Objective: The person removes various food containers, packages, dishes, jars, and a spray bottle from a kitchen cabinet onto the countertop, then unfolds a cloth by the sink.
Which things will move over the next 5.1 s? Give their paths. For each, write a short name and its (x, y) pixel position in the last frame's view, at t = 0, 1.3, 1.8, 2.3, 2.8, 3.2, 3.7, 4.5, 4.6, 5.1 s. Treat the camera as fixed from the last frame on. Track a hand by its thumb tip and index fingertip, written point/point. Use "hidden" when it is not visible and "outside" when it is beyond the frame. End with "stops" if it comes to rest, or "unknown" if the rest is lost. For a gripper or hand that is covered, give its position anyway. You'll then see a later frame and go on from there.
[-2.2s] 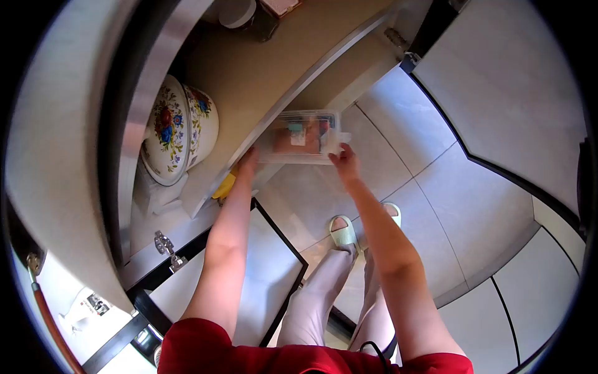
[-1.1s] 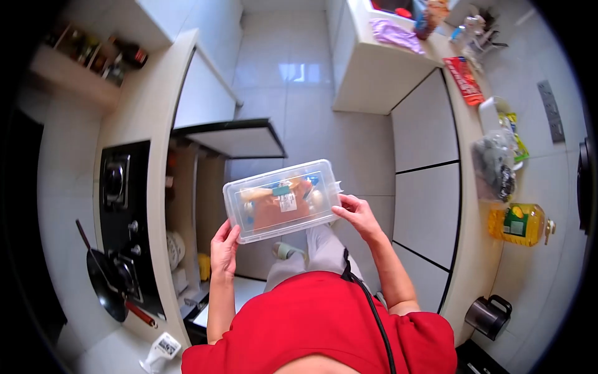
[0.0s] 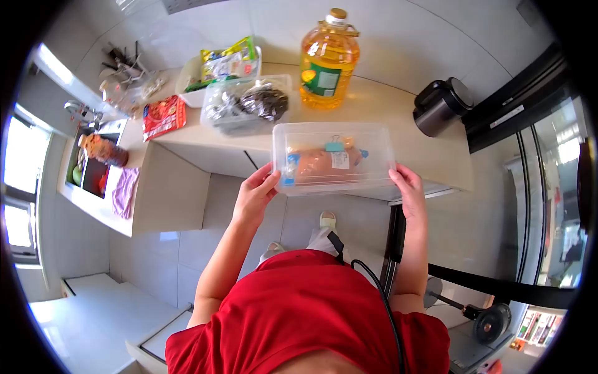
clear lidded box with orange-brown packet: (333, 159) (403, 118) stops
yellow bag of soybeans: (338, 359) (338, 359) (338, 359) (338, 359) (338, 359) (338, 359) (338, 354) (326, 351) (322, 350) (297, 368)
left hand: (276, 172)/(278, 163) (361, 134)/(366, 131) (282, 330)/(277, 324) outside (347, 367)/(341, 367) (345, 358)/(346, 358) (346, 357)/(348, 358) (338, 350)/(338, 349) (336, 349)/(335, 347) (320, 368)/(314, 365)
right hand: (391, 172)/(387, 165) (432, 158)/(425, 158) (333, 242)/(313, 244) (272, 365)/(272, 368) (303, 371)/(307, 370) (327, 361)/(325, 360) (330, 361)/(326, 360) (324, 347)/(321, 344) (321, 345)/(318, 342) (299, 364)/(291, 356)

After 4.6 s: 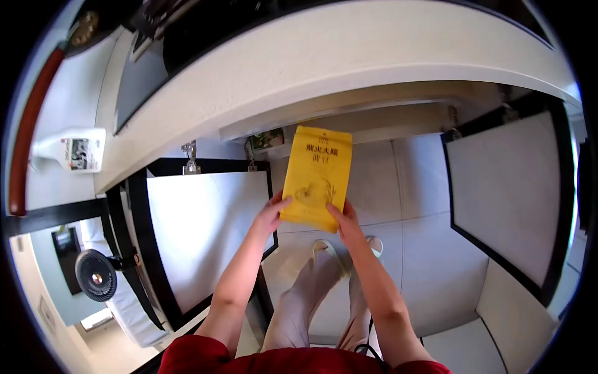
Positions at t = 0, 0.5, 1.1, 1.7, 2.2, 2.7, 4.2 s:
yellow bag of soybeans: (316, 178) (450, 344) hidden hidden hidden hidden hidden
left hand: (290, 199)/(292, 189) outside/(380, 330) unknown
right hand: (329, 207)/(333, 195) outside/(447, 348) unknown

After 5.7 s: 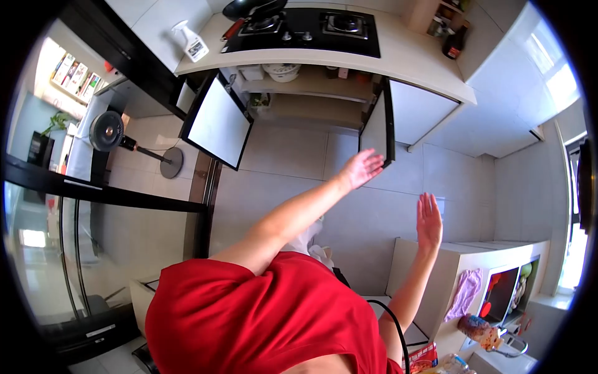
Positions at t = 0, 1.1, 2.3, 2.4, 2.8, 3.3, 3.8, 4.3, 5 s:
clear box with green packet and grains: (260, 100) (260, 100) (272, 102) (273, 102) (280, 99) (282, 106) (290, 123) (303, 140) (248, 299)
left hand: (371, 150)/(374, 151) (247, 93)/(249, 95) (258, 90)/(259, 93) (261, 86)/(263, 89) (257, 87)/(257, 89) (264, 93)/(267, 96) (263, 110)/(266, 113) (285, 103)/(286, 110) (298, 271)/(291, 275)
right hand: (436, 206)/(431, 195) (276, 93)/(276, 93) (276, 107)/(285, 112) (277, 107)/(284, 110) (297, 102)/(308, 103) (296, 120)/(305, 116) (310, 140)/(321, 133) (308, 177)/(329, 177) (211, 307)/(222, 325)

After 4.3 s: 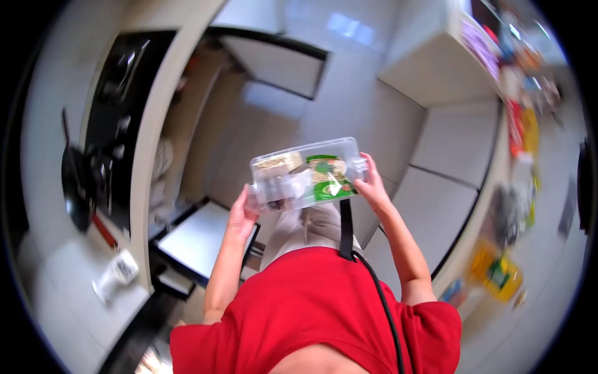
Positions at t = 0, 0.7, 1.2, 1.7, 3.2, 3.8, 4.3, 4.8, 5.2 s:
clear box with green packet and grains: (306, 175) (466, 286) (447, 334) (428, 346) hidden hidden hidden hidden hidden
left hand: (244, 188)/(253, 187) (469, 237)/(462, 239) (468, 303)/(460, 305) (449, 324)/(443, 324) (467, 257)/(472, 262) (260, 154)/(270, 141) (202, 151)/(204, 138) (204, 145)/(207, 134) (195, 157)/(196, 143)
right hand: (356, 182)/(360, 154) (445, 302)/(456, 293) (420, 353)/(421, 351) (402, 360)/(402, 359) (457, 333)/(462, 322) (425, 161)/(408, 143) (293, 78)/(279, 81) (291, 98)/(280, 99) (283, 95)/(271, 96)

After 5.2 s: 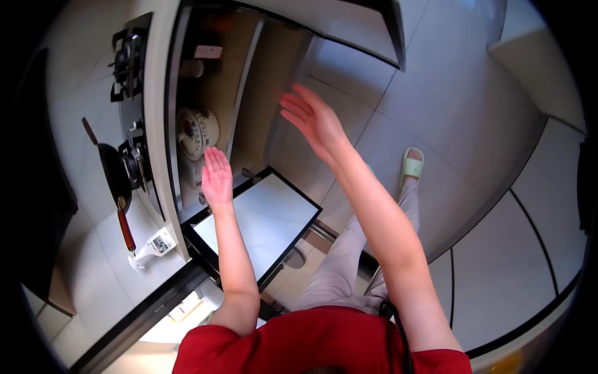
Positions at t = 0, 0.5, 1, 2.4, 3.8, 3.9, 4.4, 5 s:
yellow enamel plate: hidden hidden hidden hidden (257, 96) (260, 97) (288, 99) (281, 101)
left hand: (204, 166)/(205, 150) (197, 162)/(197, 150) (253, 97)/(254, 89) (239, 58)/(241, 56) (252, 115)/(251, 113) (253, 118)/(253, 115) (268, 116)/(271, 112) (271, 122)/(274, 117)
right hand: (308, 91)/(296, 88) (236, 100)/(235, 100) (279, 58)/(274, 60) (286, 67)/(282, 59) (285, 63)/(282, 59) (283, 65)/(281, 61) (286, 68)/(287, 71) (292, 83)/(292, 84)

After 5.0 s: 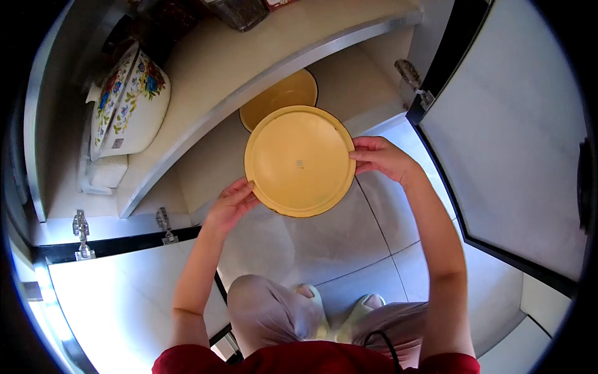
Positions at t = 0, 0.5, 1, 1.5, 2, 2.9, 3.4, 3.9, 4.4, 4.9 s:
yellow enamel plate: (300, 162) (290, 251) hidden hidden hidden hidden hidden hidden hidden hidden
left hand: (250, 184)/(258, 176) (222, 269)/(234, 258) unknown
right hand: (353, 150)/(344, 148) (368, 251)/(354, 241) unknown

